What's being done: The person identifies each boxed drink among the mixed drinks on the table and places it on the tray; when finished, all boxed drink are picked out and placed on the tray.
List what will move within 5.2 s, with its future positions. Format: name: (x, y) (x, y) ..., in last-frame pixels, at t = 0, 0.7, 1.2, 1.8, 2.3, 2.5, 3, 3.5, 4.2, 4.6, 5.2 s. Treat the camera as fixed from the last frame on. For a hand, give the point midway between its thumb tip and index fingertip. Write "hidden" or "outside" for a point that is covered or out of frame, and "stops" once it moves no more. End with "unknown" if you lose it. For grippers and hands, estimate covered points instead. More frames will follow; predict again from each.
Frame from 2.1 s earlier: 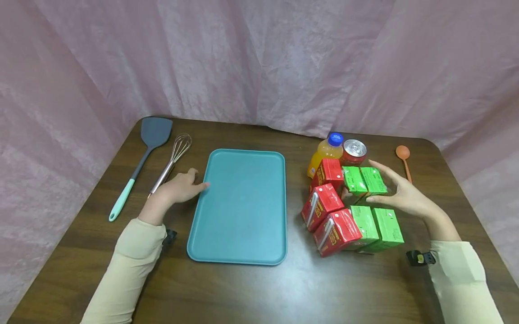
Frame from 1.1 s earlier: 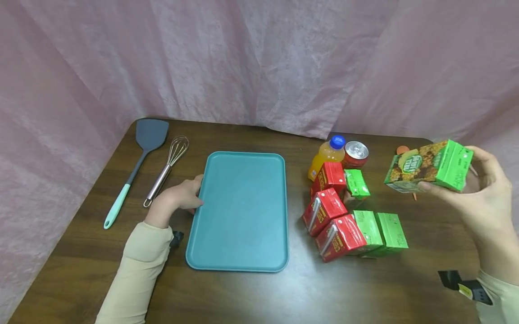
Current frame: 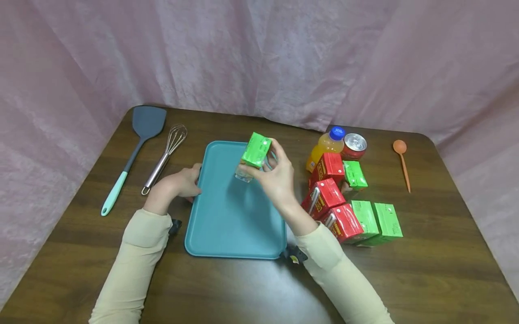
green orange-juice carton: (254, 156) (215, 149) stops
green chrysanthemum tea carton: (385, 224) (385, 224) (385, 224) (385, 224) (385, 224) (385, 224) (385, 224) (394, 231) (446, 213) (394, 187) (269, 166)
right hand: (249, 152) (214, 142) (212, 140) (242, 185) (340, 212) (363, 220) (375, 219) (379, 226) (441, 211) (390, 185) (264, 163)

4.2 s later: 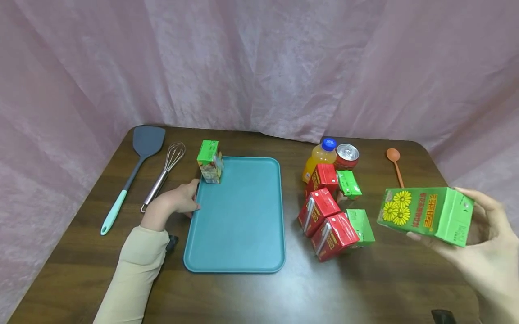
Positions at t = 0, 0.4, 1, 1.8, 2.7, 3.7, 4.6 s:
green chrysanthemum tea carton: (426, 214) (374, 191) (262, 178) (238, 162) stops
right hand: (430, 215) (378, 191) (259, 176) (234, 155) (235, 154) (348, 220) (348, 233)

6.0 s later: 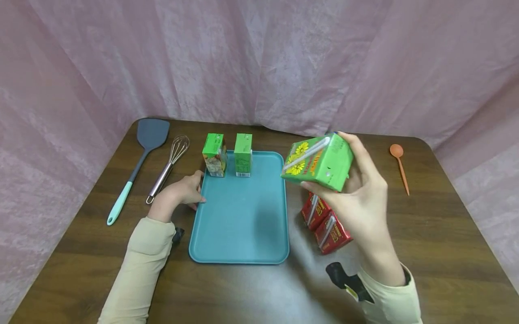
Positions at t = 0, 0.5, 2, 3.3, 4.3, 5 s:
green chrysanthemum tea carton: (318, 162) (270, 158) (271, 154) stops
red drink carton: (332, 235) (332, 235) (332, 235) (343, 244) (245, 191) (213, 183)
right hand: (317, 162) (265, 156) (265, 165) (334, 242) (234, 185) (203, 173)

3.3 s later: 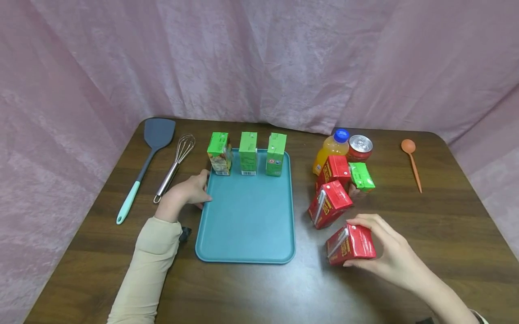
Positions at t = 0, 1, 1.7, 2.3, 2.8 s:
red drink carton: (350, 245) (249, 190) (218, 182) stops
right hand: (341, 242) (238, 184) (207, 172) (202, 172) (238, 190)

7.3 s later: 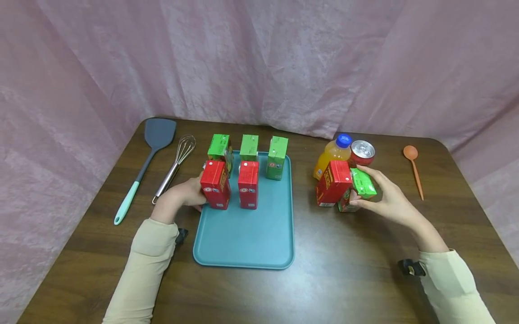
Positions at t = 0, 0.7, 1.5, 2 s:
green-topped juice carton: (358, 189) (371, 205) (316, 200) hidden
right hand: (352, 184) (368, 201) (313, 199) unknown

